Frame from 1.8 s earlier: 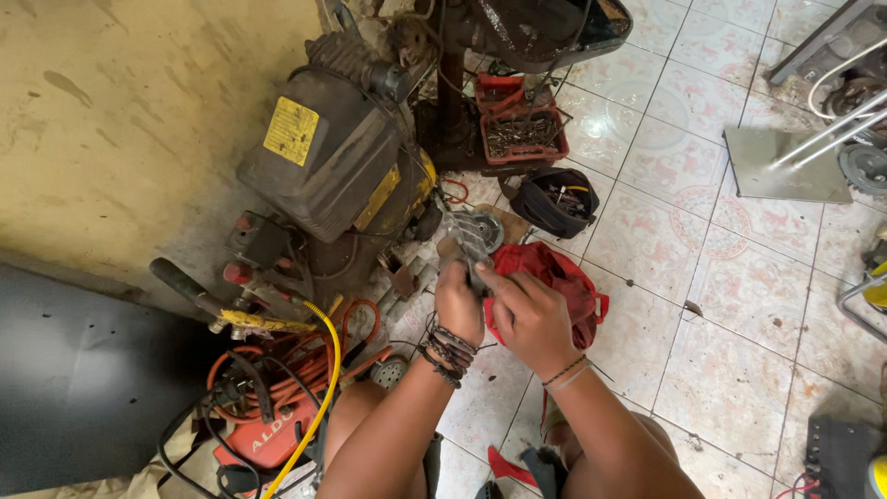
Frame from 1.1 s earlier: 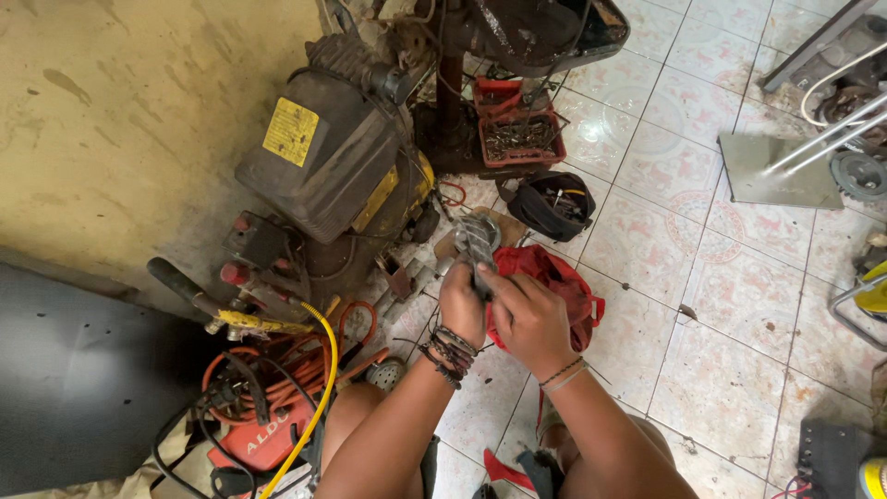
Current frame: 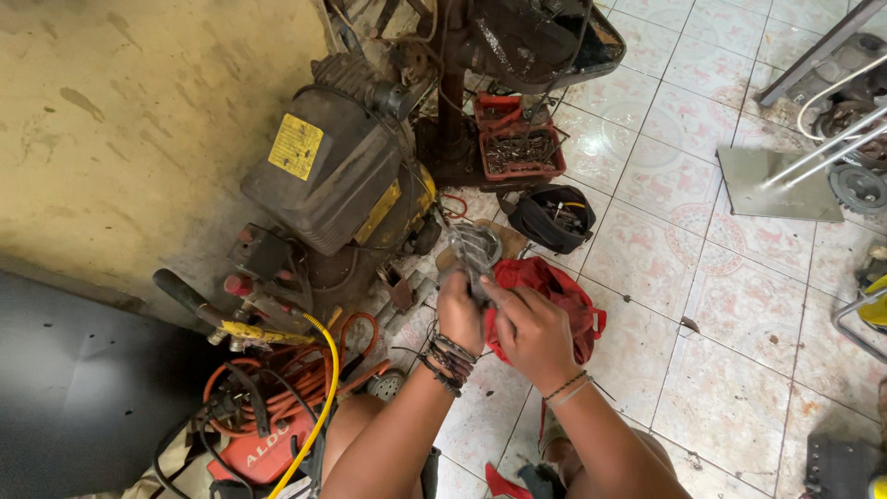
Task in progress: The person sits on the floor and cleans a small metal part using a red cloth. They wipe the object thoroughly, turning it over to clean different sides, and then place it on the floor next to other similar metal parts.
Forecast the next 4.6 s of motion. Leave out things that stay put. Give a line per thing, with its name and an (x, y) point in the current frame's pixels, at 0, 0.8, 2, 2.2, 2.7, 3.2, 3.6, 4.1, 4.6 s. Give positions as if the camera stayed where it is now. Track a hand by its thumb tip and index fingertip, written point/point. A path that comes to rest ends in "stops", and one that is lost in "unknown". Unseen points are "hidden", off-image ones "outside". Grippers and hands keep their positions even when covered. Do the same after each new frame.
curved grooved metal brake shoe: (473, 261) (466, 258) (451, 253) (462, 258) (455, 254) (458, 260) (464, 259) (449, 253) (467, 260)
left hand: (496, 283)/(478, 284) (480, 282)/(464, 285) (479, 273)/(459, 272) (493, 283)/(469, 274) (486, 268)/(466, 263) (468, 271)/(472, 271) (482, 288)/(463, 279) (467, 262)/(465, 265) (484, 299)/(469, 282)

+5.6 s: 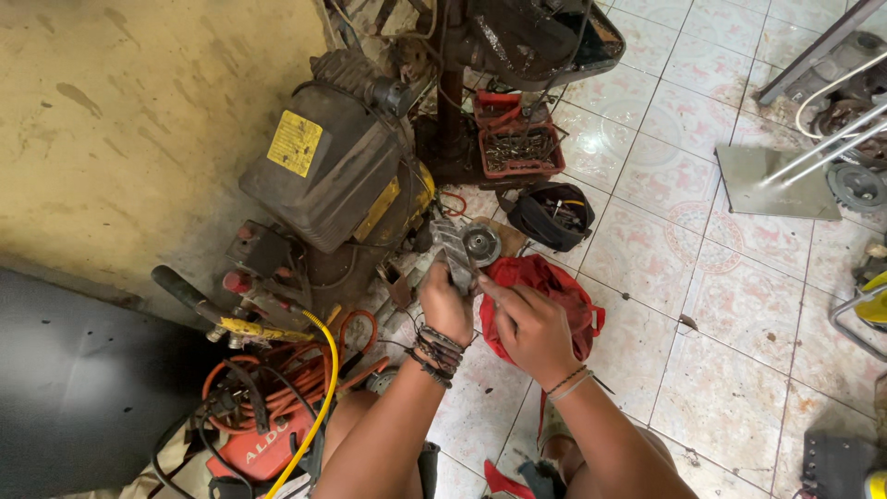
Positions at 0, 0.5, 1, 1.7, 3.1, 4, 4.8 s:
curved grooved metal brake shoe: (452, 252) (471, 257) (468, 261) (470, 259) (461, 256) (462, 255) (453, 250)
left hand: (481, 283)/(458, 273) (491, 283)/(473, 284) (485, 279)/(468, 283) (485, 283)/(473, 286) (481, 275)/(464, 280) (477, 279)/(468, 285) (459, 266)/(460, 282)

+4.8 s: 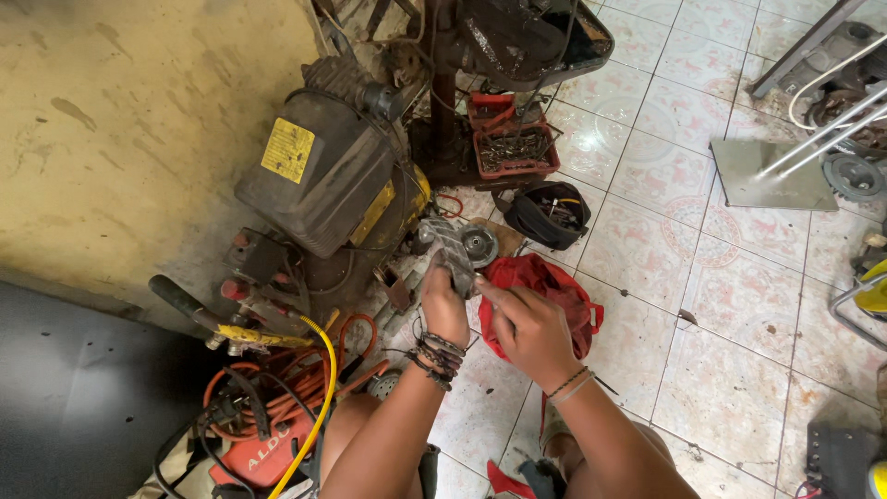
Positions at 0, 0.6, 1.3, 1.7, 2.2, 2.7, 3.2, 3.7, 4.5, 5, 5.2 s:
curved grooved metal brake shoe: (449, 252) (415, 239) (443, 243) (472, 230) (475, 231) (481, 237) (491, 245) (495, 246) (489, 251) stops
long thin dark hacksaw blade: (475, 277) (527, 284) (514, 275) (521, 266) (502, 264) (501, 263) (500, 263) (499, 258) (493, 260) stops
left hand: (455, 269)/(457, 284) (422, 256)/(428, 254) (443, 255)/(441, 260) (476, 256)/(476, 266) (477, 261)/(476, 269) (476, 261)/(482, 274) (494, 257)/(501, 269) (498, 265)/(502, 274) (487, 272)/(495, 270) (485, 271)/(493, 276) (490, 273)/(497, 278)
right hand: (501, 303)/(481, 291) (543, 305)/(522, 288) (530, 297)/(509, 272) (538, 287)/(521, 265) (525, 289)/(502, 267) (521, 288)/(502, 264) (518, 289)/(501, 263) (519, 285)/(503, 259) (515, 287)/(495, 263) stops

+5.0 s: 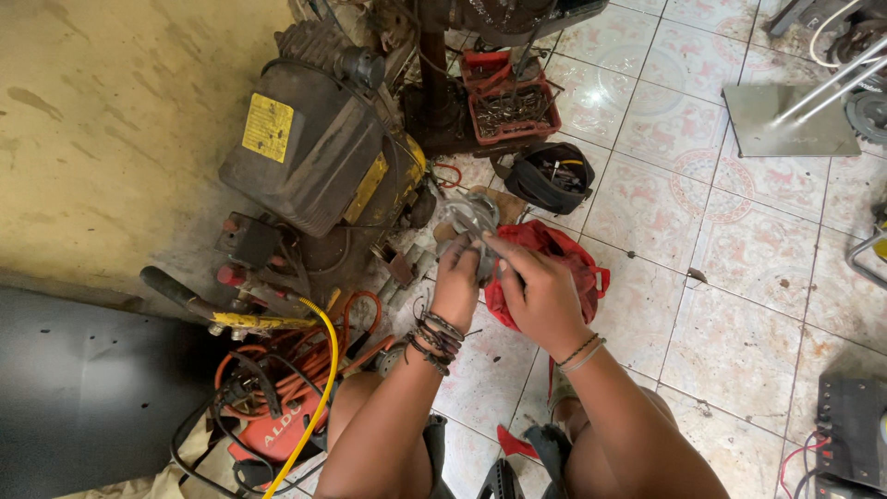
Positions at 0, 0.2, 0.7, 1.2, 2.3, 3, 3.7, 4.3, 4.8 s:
curved grooved metal brake shoe: (478, 226) (482, 226) (473, 230) (470, 228) (478, 231) (457, 224) (478, 229) (462, 223) (468, 224)
left hand: (479, 245)/(487, 250) (483, 247)/(491, 252) (470, 246)/(477, 247) (474, 245)/(484, 245) (476, 250)/(482, 255) (459, 235)/(465, 242) (476, 247)/(482, 253) (459, 237)/(466, 242) (467, 240)/(477, 244)

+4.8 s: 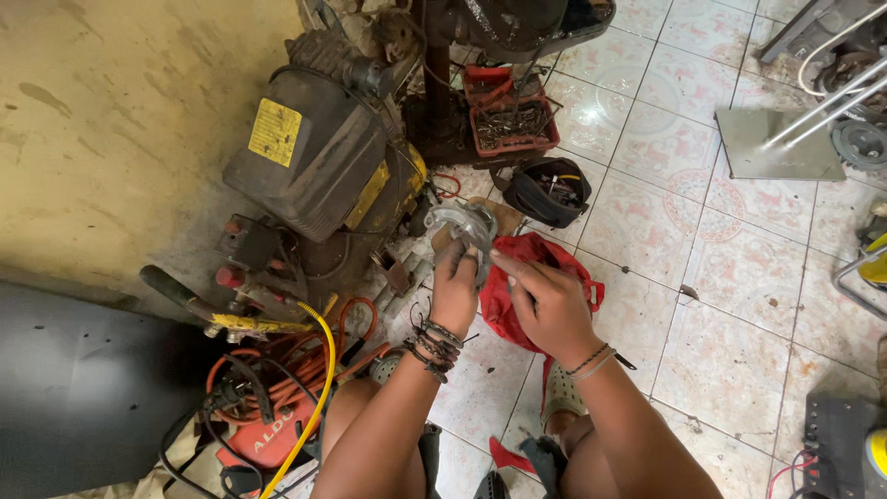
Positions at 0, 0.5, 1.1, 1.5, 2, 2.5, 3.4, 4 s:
long thin dark hacksaw blade: (486, 249) (483, 251) (480, 248) (479, 250) (477, 248) (480, 249) (484, 251) (509, 258)
left hand: (469, 249)/(479, 253) (466, 249)/(475, 256) (481, 256)/(488, 262) (475, 253)/(487, 262) (476, 253)/(489, 253) (478, 259)/(486, 267) (470, 252)/(480, 261) (455, 252)/(459, 253)
right hand: (513, 274)/(489, 255) (511, 274)/(483, 255) (506, 269)/(480, 250) (510, 273)/(484, 253) (506, 268)/(478, 251) (510, 270)/(482, 251) (513, 272)/(485, 253) (529, 274)/(511, 253)

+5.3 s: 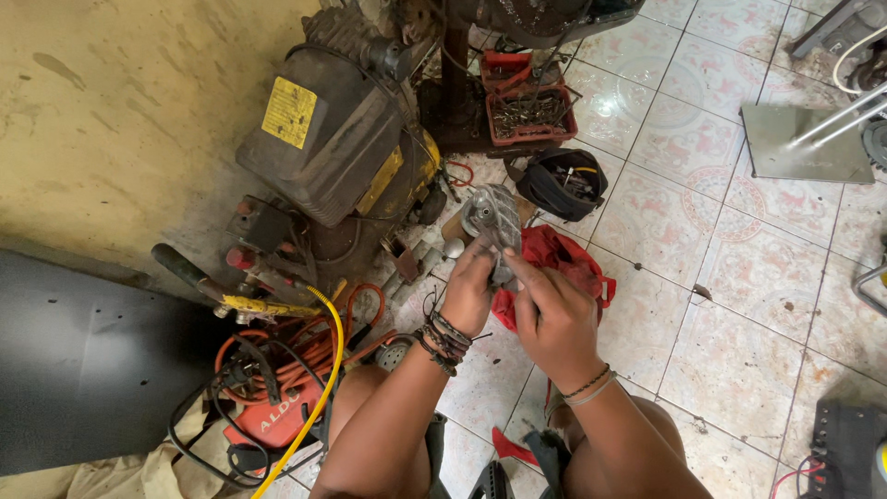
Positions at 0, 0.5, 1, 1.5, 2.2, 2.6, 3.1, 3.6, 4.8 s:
curved grooved metal brake shoe: (502, 233) (498, 232) (497, 230) (491, 230) (467, 220) (472, 221) (467, 221) (462, 219) (475, 227)
left hand: (485, 253)/(498, 237) (489, 258)/(501, 246) (490, 258)/(502, 250) (486, 259)/(497, 255) (467, 249)/(479, 251) (471, 250)/(483, 255) (483, 259)/(486, 258) (484, 251)/(470, 246) (498, 261)/(480, 258)
right hand: (532, 279)/(505, 252) (525, 275)/(494, 250) (523, 273)/(493, 250) (518, 271)/(488, 247) (531, 283)/(498, 260) (528, 281)/(496, 257) (522, 282)/(493, 262) stops

